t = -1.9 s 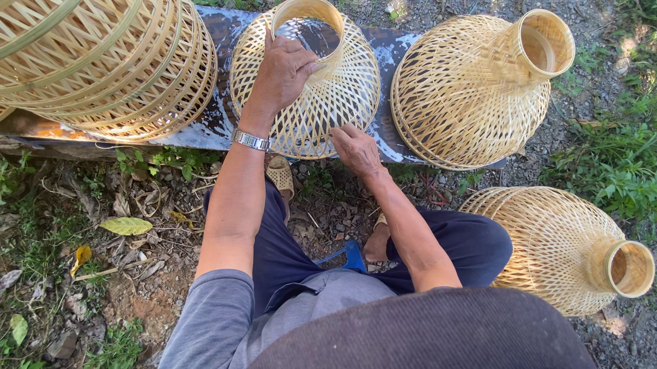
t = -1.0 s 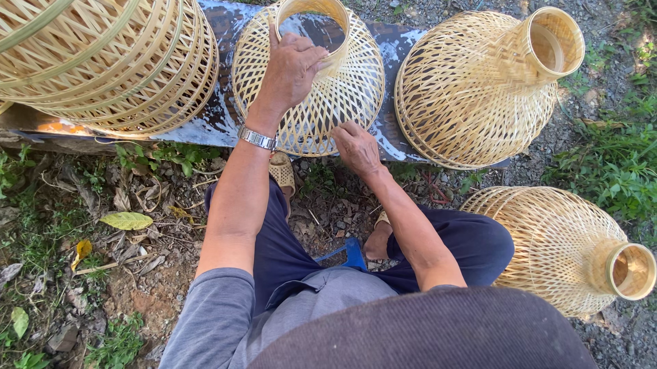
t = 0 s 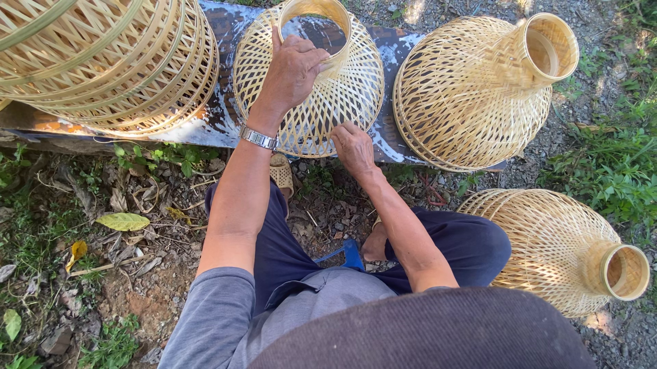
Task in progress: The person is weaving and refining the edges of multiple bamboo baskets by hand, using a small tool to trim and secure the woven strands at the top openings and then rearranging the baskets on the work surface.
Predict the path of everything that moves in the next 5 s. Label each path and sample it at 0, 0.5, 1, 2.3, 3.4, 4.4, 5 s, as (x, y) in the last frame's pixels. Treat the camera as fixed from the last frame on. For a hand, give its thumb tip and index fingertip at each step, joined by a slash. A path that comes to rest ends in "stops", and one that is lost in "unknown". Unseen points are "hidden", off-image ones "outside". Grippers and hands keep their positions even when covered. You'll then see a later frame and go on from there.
left hand: (323, 66)/(329, 56) (314, 64)/(321, 60) (322, 64)/(318, 58) stops
right hand: (333, 136)/(335, 135) (336, 143)/(339, 136) (333, 139)/(340, 125) (333, 137)/(338, 127) (333, 149)/(335, 136) (341, 139)/(348, 124) (337, 143)/(343, 126)

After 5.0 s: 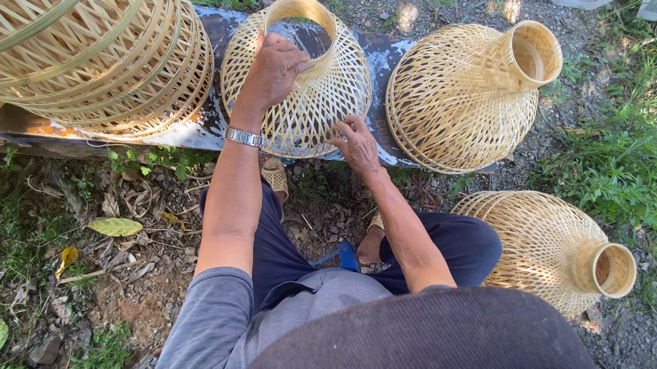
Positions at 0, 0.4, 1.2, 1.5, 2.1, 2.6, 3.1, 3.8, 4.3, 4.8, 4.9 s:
right hand: (330, 143)/(336, 127) (330, 142)/(337, 129) (331, 140)/(324, 133) (327, 140)/(322, 132) (284, 144)/(284, 138) (286, 142)/(285, 136) (311, 153)/(311, 146) (325, 162)/(328, 153) (322, 144)/(328, 132) stops

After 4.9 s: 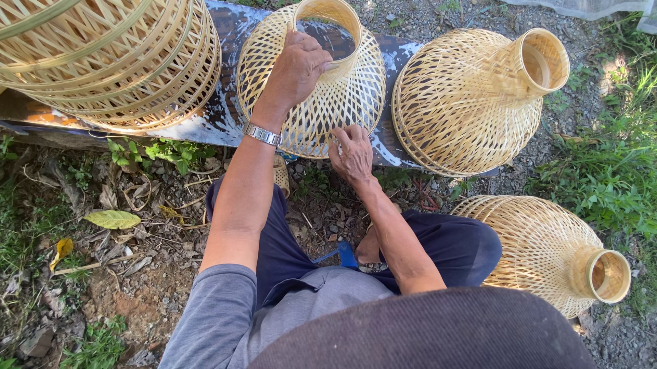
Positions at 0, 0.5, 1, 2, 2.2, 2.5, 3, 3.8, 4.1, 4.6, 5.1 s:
woven bamboo basket with narrow neck: (313, 80) (314, 80) (308, 83) (307, 84) (299, 82) (309, 81) stops
right hand: (333, 144)/(335, 130) (342, 155)/(348, 148) (324, 148)/(332, 133) (323, 157)/(332, 145) (330, 165)/(339, 154) (329, 154)/(339, 141) (317, 146)/(326, 131) (315, 143)/(322, 133) (331, 153)/(339, 143) (300, 154)/(305, 133) (298, 157)/(303, 135)

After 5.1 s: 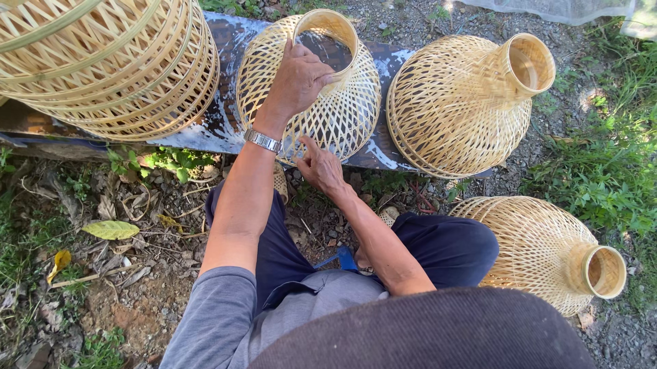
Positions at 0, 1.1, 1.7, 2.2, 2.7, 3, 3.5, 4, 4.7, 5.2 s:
left hand: (334, 81)/(332, 74) (331, 75)/(330, 72) (329, 80)/(332, 74) (332, 79)/(330, 80) (336, 80)/(335, 75) (331, 74)/(337, 64) (332, 71)/(337, 59) (332, 81)/(329, 81) (331, 76)/(327, 76) (330, 77)/(324, 78)
right hand: (297, 161)/(302, 139) (330, 148)/(340, 131) (318, 161)/(326, 144) (325, 155)/(335, 138) (324, 153)/(334, 140) (326, 160)/(335, 141) (328, 165)/(334, 143) (328, 167)/(335, 144) (339, 153)/(349, 134) (331, 166)/(337, 149)

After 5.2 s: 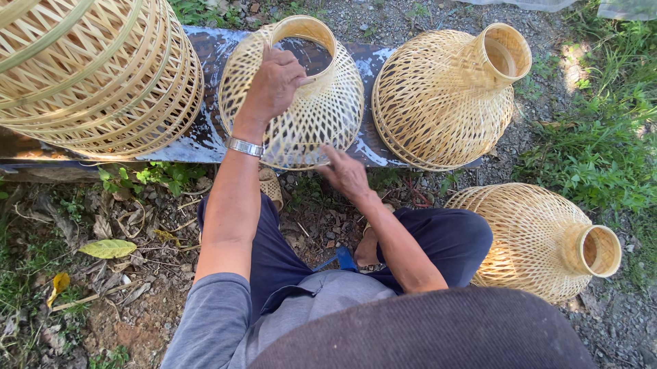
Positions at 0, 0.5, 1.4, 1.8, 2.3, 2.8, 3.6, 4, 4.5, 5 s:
woven bamboo basket with narrow neck: (293, 93) (292, 91) (302, 83) (318, 71) (317, 65) (304, 73) (283, 94) (283, 95) (285, 96) (295, 92)
left hand: (309, 80)/(303, 80) (306, 80)/(307, 73) (273, 54)/(270, 45) (288, 59)/(283, 49) (295, 63)/(293, 53) (287, 54)/(282, 44) (276, 44)/(274, 33) (283, 45)/(280, 35) (284, 46)/(283, 36) (297, 61)/(293, 55)
right hand: (318, 167)/(323, 150) (332, 150)/(339, 132) (358, 152)/(372, 138) (357, 116)/(380, 100) (352, 115)/(380, 101) (359, 122)/(374, 105) (297, 159)/(309, 132) (294, 159)/(308, 137) (294, 158)/(310, 139) (355, 139)/(370, 127)

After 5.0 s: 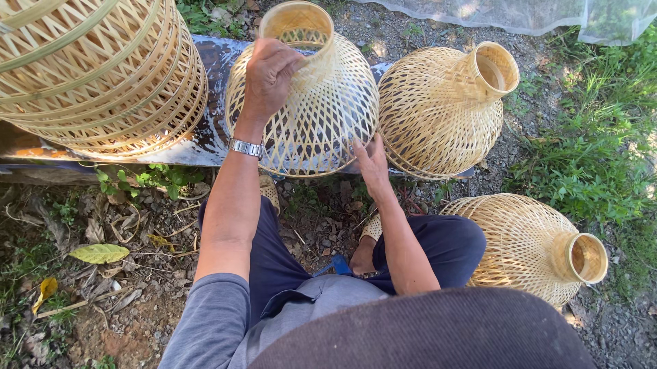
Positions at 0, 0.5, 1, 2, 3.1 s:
woven bamboo basket with narrow neck: (302, 94) (292, 107) (296, 97) (310, 85) (292, 108)
left hand: (305, 64)/(302, 59) (315, 87)/(323, 84) (281, 50)/(281, 48) (248, 51)/(246, 48) (203, 44)/(190, 31)
right hand: (356, 141)/(370, 130) (332, 171)/(340, 157) (344, 164)/(332, 151) (349, 169)/(336, 156) (319, 118)/(325, 91)

